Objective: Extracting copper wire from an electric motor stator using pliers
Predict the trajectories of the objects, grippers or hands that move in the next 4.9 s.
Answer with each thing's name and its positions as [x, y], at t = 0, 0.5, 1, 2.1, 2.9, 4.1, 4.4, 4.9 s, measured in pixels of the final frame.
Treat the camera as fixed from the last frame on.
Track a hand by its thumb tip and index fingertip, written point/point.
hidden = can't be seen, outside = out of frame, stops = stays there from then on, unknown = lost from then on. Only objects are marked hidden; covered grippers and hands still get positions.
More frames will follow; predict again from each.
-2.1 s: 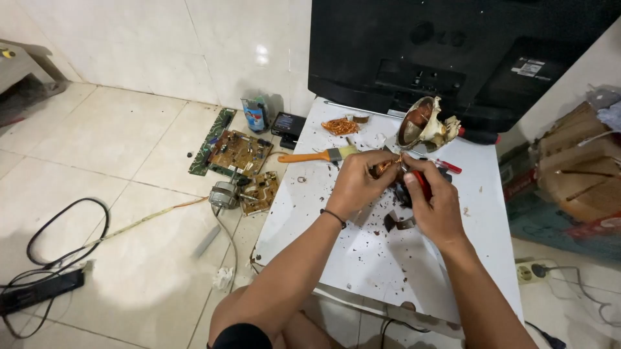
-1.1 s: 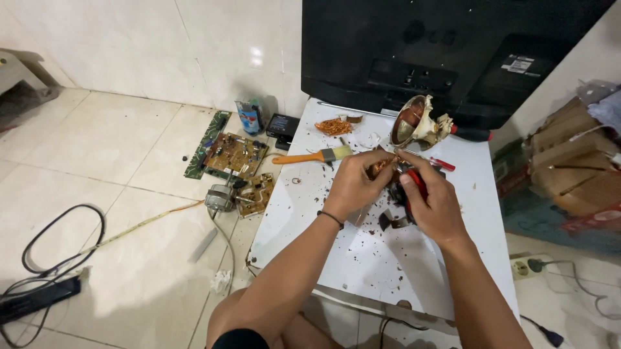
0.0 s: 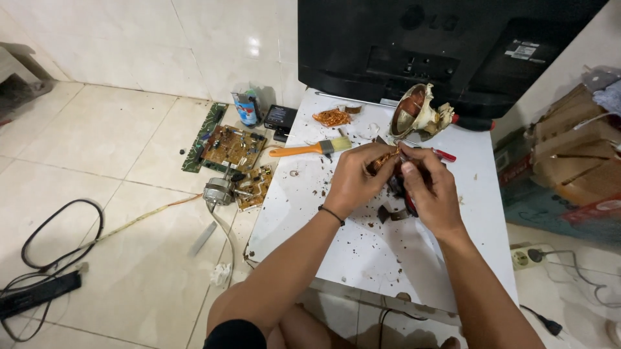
right hand: [408, 164]/[399, 150] [407, 169]/[402, 144] [406, 170]/[402, 147] [410, 163]/[401, 156] [405, 166]/[400, 144] [402, 160]/[395, 154] [406, 158]/[397, 152] [424, 153]/[413, 142]

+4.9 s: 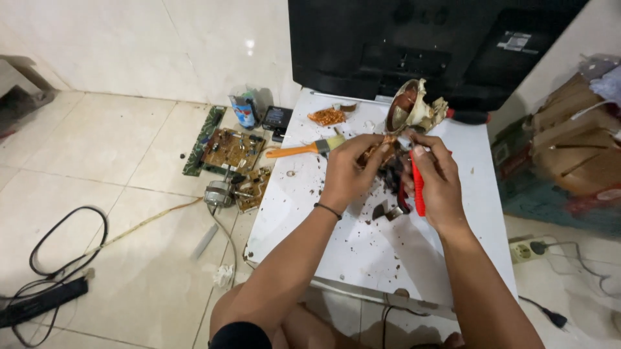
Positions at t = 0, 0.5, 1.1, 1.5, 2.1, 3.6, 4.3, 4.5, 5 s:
copper wire coil bundle: [375, 151] [376, 150] [376, 151] [377, 155] [384, 156] [393, 153] [375, 144] stops
red utility knife: [417, 182] [418, 166] [419, 167] [415, 169] [412, 172] [418, 161] [418, 164] [417, 161] [428, 166]
left hand: [384, 149]/[385, 138] [384, 150]/[387, 140] [385, 150]/[388, 139] [389, 154]/[392, 142] [394, 156]/[398, 146] [389, 149]/[391, 143] [370, 135]/[369, 133] stops
right hand: [418, 147]/[407, 136] [406, 156]/[402, 145] [401, 161]/[403, 139] [397, 161]/[397, 148] [408, 156]/[402, 149] [418, 154]/[405, 131] [406, 158]/[410, 151] [426, 151]/[414, 147] [418, 152]/[411, 155]

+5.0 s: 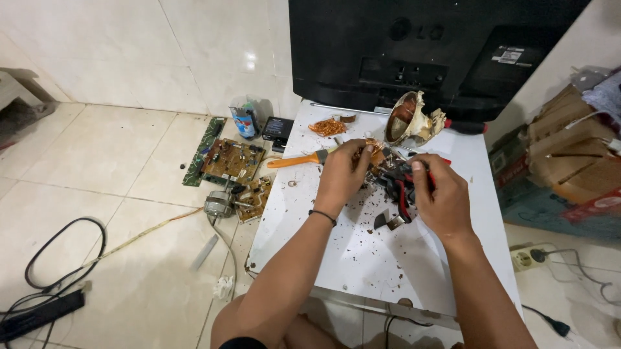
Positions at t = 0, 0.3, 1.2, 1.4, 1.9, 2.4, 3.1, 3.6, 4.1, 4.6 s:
copper wire coil bundle: [373, 154] [371, 155] [382, 161] [382, 162] [380, 166] [382, 168] [387, 167] [392, 170] [385, 170] [380, 164]
red utility knife: [427, 177] [421, 177] [405, 174] [410, 173] [411, 178] [412, 180] [415, 179] [417, 172] [414, 179] [420, 178]
left hand: [367, 145]/[365, 146] [367, 145]/[365, 146] [378, 158]/[380, 149] [378, 161]/[382, 151] [384, 167]/[388, 158] [384, 171]/[390, 163] [383, 174]/[389, 169] [384, 173]/[389, 169] [382, 167]/[389, 162] [376, 159]/[379, 154]
right hand: [417, 164]/[410, 166] [409, 166]/[408, 172] [397, 173]/[395, 145] [396, 177]/[401, 151] [395, 174]/[391, 155] [395, 176]/[393, 159] [397, 171]/[395, 161] [410, 164]/[401, 155] [397, 175]/[394, 155] [402, 169]/[401, 158]

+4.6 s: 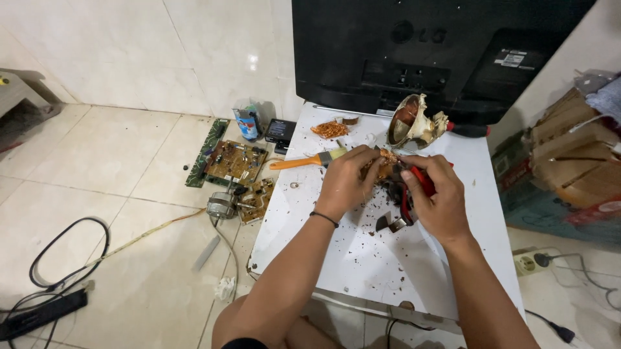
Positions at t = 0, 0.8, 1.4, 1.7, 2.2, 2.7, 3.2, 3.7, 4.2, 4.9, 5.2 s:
copper wire coil bundle: [382, 166] [370, 159] [372, 158] [373, 159] [375, 158] [376, 163] stops
left hand: [378, 160]/[382, 156] [376, 154]/[369, 148] [390, 163]/[380, 155] [388, 164]/[384, 158] [390, 165]/[386, 160] [392, 166]/[389, 161] stops

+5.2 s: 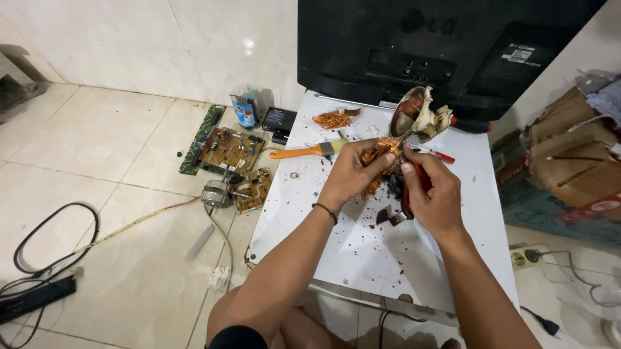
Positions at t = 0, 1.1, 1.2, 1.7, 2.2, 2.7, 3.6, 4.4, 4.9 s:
red utility knife: [421, 176] [430, 176] [431, 176] [427, 171] [411, 174] stops
left hand: [395, 160]/[392, 155] [383, 146]/[376, 150] [382, 147]/[375, 150] [386, 149]/[376, 147] [388, 157]/[384, 150] [391, 154]/[389, 152] [391, 154]/[390, 155] stops
right hand: [404, 164]/[402, 155] [434, 158]/[433, 132] [435, 157]/[425, 140] [426, 161]/[418, 148] [400, 173]/[403, 145] [397, 168]/[397, 152] [405, 169]/[406, 146] stops

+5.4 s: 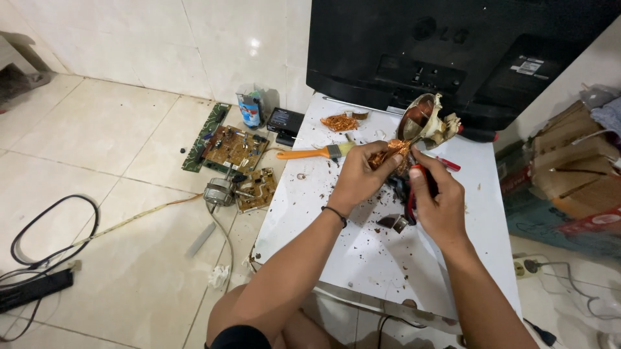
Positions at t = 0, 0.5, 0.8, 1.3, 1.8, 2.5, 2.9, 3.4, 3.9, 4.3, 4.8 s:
red utility knife: [421, 176] [422, 179] [420, 181] [419, 180] [420, 180] [419, 180] [424, 176] [434, 172] [435, 172] [426, 174] [437, 179]
left hand: [400, 160]/[398, 157] [397, 159]/[396, 157] [398, 163]/[397, 160] [397, 164]/[397, 156] [397, 164]/[397, 154] [396, 166]/[397, 159] [397, 165]/[395, 156] [394, 150]/[386, 147] [391, 152]/[385, 148] [393, 156]/[392, 150] [406, 170]/[405, 159]
right hand: [413, 170]/[411, 152] [414, 174]/[414, 150] [410, 175]/[414, 151] [410, 175]/[414, 154] [409, 174]/[415, 154] [407, 171]/[409, 159] [423, 165]/[418, 149] [420, 170]/[429, 150] [424, 170]/[421, 161] [417, 170]/[417, 146] [410, 168]/[422, 166]

